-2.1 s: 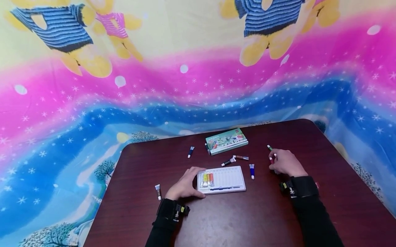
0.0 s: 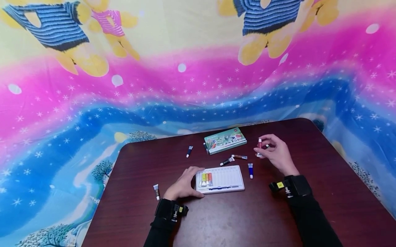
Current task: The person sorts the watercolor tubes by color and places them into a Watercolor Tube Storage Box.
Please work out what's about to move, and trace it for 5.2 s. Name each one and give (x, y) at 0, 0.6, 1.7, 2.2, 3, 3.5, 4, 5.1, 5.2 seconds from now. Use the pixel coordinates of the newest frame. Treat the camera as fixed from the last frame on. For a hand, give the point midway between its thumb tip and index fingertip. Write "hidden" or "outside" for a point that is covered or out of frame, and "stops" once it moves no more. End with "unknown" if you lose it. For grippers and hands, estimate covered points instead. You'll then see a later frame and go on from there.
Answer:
red paint tube: (259, 147) (230, 161) (213, 177) stops
right hand: (258, 144) (229, 159) (211, 177) (212, 178) (213, 179) (221, 179) (232, 178) stops

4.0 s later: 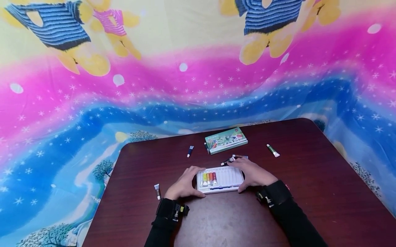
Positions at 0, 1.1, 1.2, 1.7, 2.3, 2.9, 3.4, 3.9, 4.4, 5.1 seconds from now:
violet-blue paint tube: hidden hidden hidden hidden hidden (252, 170) (254, 161) (253, 156) (254, 153) (241, 159)
right hand: (232, 177) (233, 177) (233, 177) (234, 176) (235, 172) (249, 167) (254, 161) (253, 153) (253, 142) (240, 160)

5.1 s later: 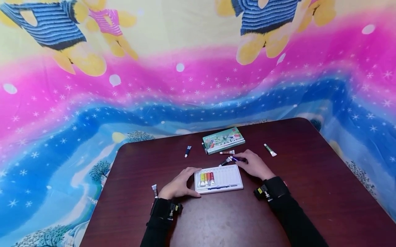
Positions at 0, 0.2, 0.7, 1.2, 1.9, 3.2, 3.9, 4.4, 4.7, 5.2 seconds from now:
violet-blue paint tube: (238, 159) (236, 162) (246, 164) (249, 164) (239, 155) (215, 176) stops
right hand: (237, 159) (239, 164) (245, 166) (248, 165) (240, 152) (214, 175) stops

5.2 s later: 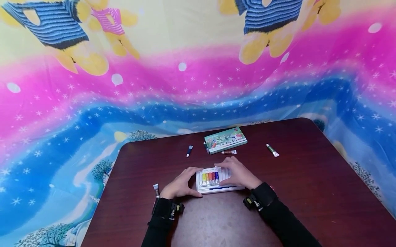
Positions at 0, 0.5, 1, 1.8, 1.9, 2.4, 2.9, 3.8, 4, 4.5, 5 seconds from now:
dark blue paint tube: (189, 151) (189, 151) (189, 151) (189, 151) (189, 151) (189, 153) (189, 153) (190, 159) (194, 162) stops
left hand: (203, 182) (203, 182) (203, 182) (197, 166) (192, 157) (190, 157) (188, 152) (186, 147) (189, 149) stops
right hand: (217, 176) (225, 179) (233, 178) stops

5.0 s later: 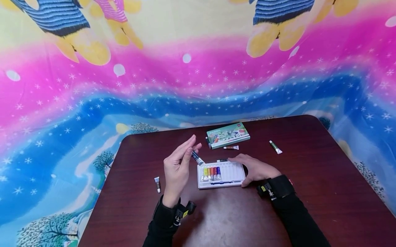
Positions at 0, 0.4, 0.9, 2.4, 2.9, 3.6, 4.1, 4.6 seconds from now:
dark blue paint tube: (197, 157) (198, 158) (198, 156) (222, 171) stops
left hand: (194, 144) (196, 147) (194, 148) (225, 170) (225, 172) (224, 173) (206, 176) (206, 176)

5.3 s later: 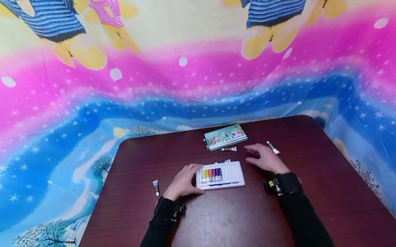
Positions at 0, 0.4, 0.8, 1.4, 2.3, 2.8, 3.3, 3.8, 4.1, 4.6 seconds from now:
dark green paint tube: (205, 143) (205, 143) (205, 143) (205, 143) (203, 148) (201, 151) (205, 160) (206, 167) (207, 169) (225, 166)
right hand: (247, 153) (268, 149) (267, 150) (218, 142) (201, 150) (199, 150) (203, 160) (205, 167) (207, 168) (225, 166)

